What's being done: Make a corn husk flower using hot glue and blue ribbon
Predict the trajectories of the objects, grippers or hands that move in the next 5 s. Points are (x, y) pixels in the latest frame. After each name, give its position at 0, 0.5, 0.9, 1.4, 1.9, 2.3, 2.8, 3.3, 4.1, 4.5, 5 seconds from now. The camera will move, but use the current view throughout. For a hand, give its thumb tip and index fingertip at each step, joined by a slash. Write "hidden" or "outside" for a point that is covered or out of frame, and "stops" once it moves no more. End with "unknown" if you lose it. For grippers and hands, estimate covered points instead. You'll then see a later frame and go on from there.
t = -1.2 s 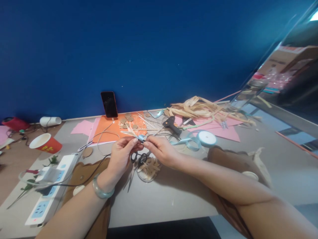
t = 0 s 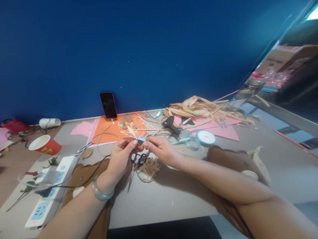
corn husk flower: (132, 133) (132, 133) (132, 133) (132, 134) (132, 135) (131, 139) (130, 140) (130, 138) (133, 137) (128, 135) (129, 137)
short light blue ribbon piece: (141, 139) (141, 140) (141, 139) (142, 140) (142, 141) (143, 138) (142, 139) (142, 138) (146, 135) (143, 142) (143, 139)
right hand: (143, 142)/(149, 151) (143, 142)/(150, 151) (143, 141)/(149, 152) (144, 142)/(148, 152) (143, 142)/(148, 153) (146, 138)/(150, 149) (143, 140)/(148, 150) (145, 138)/(148, 148) (144, 136)/(147, 143) (151, 148)/(159, 156) (146, 138)/(154, 156)

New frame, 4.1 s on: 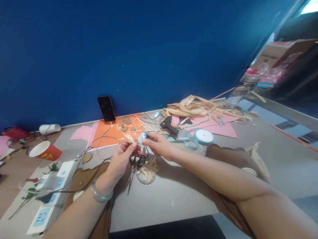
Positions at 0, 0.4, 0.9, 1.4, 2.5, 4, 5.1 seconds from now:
short light blue ribbon piece: (143, 137) (140, 144) (140, 141) (141, 143) (139, 143) stops
left hand: (138, 142)/(138, 146) (132, 139)/(132, 142) (135, 142)/(136, 142) (137, 145)/(137, 143) (137, 147)/(137, 145) (138, 147)/(137, 145) (137, 142)/(132, 145)
right hand: (141, 138)/(144, 145) (148, 149)/(156, 157) (143, 140)/(151, 157) (142, 142)/(152, 158) (140, 143)/(149, 158) (140, 142)/(148, 158) (157, 150)/(157, 145)

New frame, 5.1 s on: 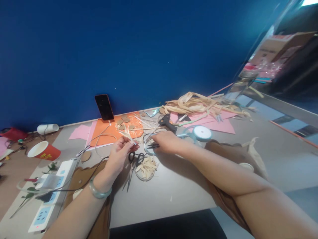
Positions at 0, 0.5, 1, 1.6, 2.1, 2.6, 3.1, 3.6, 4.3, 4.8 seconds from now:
corn husk flower: (129, 136) (137, 139) (137, 142) (135, 143) (135, 142) (134, 142) (134, 142) (136, 142) (139, 140) (140, 138)
left hand: (135, 140)/(130, 143) (142, 147)/(133, 142) (144, 151)/(135, 145) (142, 148)/(130, 141) (142, 147)/(128, 138) (140, 146)/(128, 137) (142, 150)/(128, 136) (142, 150)/(128, 137) (143, 151)/(134, 138) (135, 140)/(134, 151)
right hand: (155, 148)/(155, 143) (139, 148)/(140, 144) (138, 145)/(142, 146) (140, 147)/(139, 147) (141, 146)/(140, 145) (140, 146)/(139, 146) (137, 149)/(139, 147) (137, 151)/(139, 148) (139, 143)/(142, 145) (141, 139)/(145, 140)

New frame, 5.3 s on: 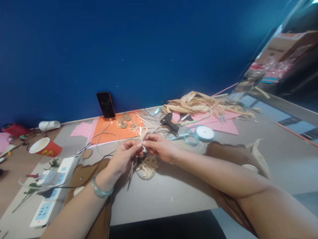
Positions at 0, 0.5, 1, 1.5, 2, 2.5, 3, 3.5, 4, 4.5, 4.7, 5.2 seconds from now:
corn husk flower: (141, 139) (142, 139) (142, 139) (142, 137) (137, 134) (137, 134) (142, 138) (143, 137) (144, 136) (140, 142) stops
left hand: (142, 144)/(141, 149) (143, 145)/(143, 148) (143, 145)/(145, 148) (143, 145)/(141, 147) (140, 142)/(139, 143) (139, 142)/(137, 142) (143, 145)/(143, 145) (144, 145)/(144, 145) (136, 138)/(133, 146) (134, 138)/(135, 140) stops
right hand: (142, 143)/(145, 144) (142, 142)/(145, 142) (142, 140)/(145, 142) (142, 142)/(143, 142) (144, 138)/(146, 141) (145, 137)/(148, 137) (143, 143)/(142, 144) (143, 141)/(144, 144) (146, 137)/(146, 140) (145, 141)/(142, 143) stops

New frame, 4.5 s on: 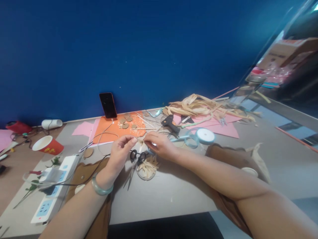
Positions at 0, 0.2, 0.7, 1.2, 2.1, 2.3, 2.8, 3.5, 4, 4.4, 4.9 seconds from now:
corn husk flower: (142, 142) (142, 143) (141, 144) (141, 145) (142, 143) (141, 143) (141, 144) (142, 151) (141, 151) (142, 141) (142, 143)
left hand: (136, 139)/(136, 140) (138, 140)/(136, 141) (137, 139)/(137, 141) (137, 140)/(136, 143) (142, 144)/(139, 151) (141, 144)/(138, 149) (140, 144)/(138, 148) (142, 147)/(140, 148) (141, 143)/(140, 149) (133, 137)/(137, 146) (140, 143)/(138, 146)
right hand: (146, 142)/(143, 143) (146, 143)/(143, 145) (146, 143)/(143, 145) (146, 145)/(142, 147) (147, 142)/(144, 144) (146, 141)/(144, 144) (146, 143)/(144, 145) (145, 152)/(146, 154) (145, 153)/(146, 154) (146, 140)/(144, 141) (147, 140)/(144, 142)

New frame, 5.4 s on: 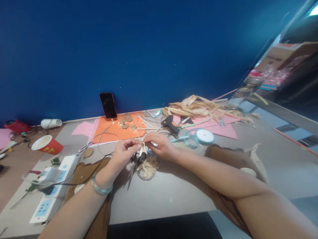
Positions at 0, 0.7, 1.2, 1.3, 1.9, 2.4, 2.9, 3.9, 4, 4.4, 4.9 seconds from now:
corn husk flower: (143, 147) (142, 148) (142, 142) (143, 141) (146, 133) (143, 138) (145, 137) (137, 137) (137, 137) (136, 137) (141, 140)
right hand: (146, 143)/(143, 144) (146, 144)/(143, 146) (146, 140)/(144, 141) (147, 139)/(145, 140) (145, 138)/(147, 138) (144, 143)/(144, 142) (144, 142)/(147, 143) (144, 146)/(141, 144) (144, 147)/(141, 144) (143, 146)/(140, 144) (141, 148)/(143, 146)

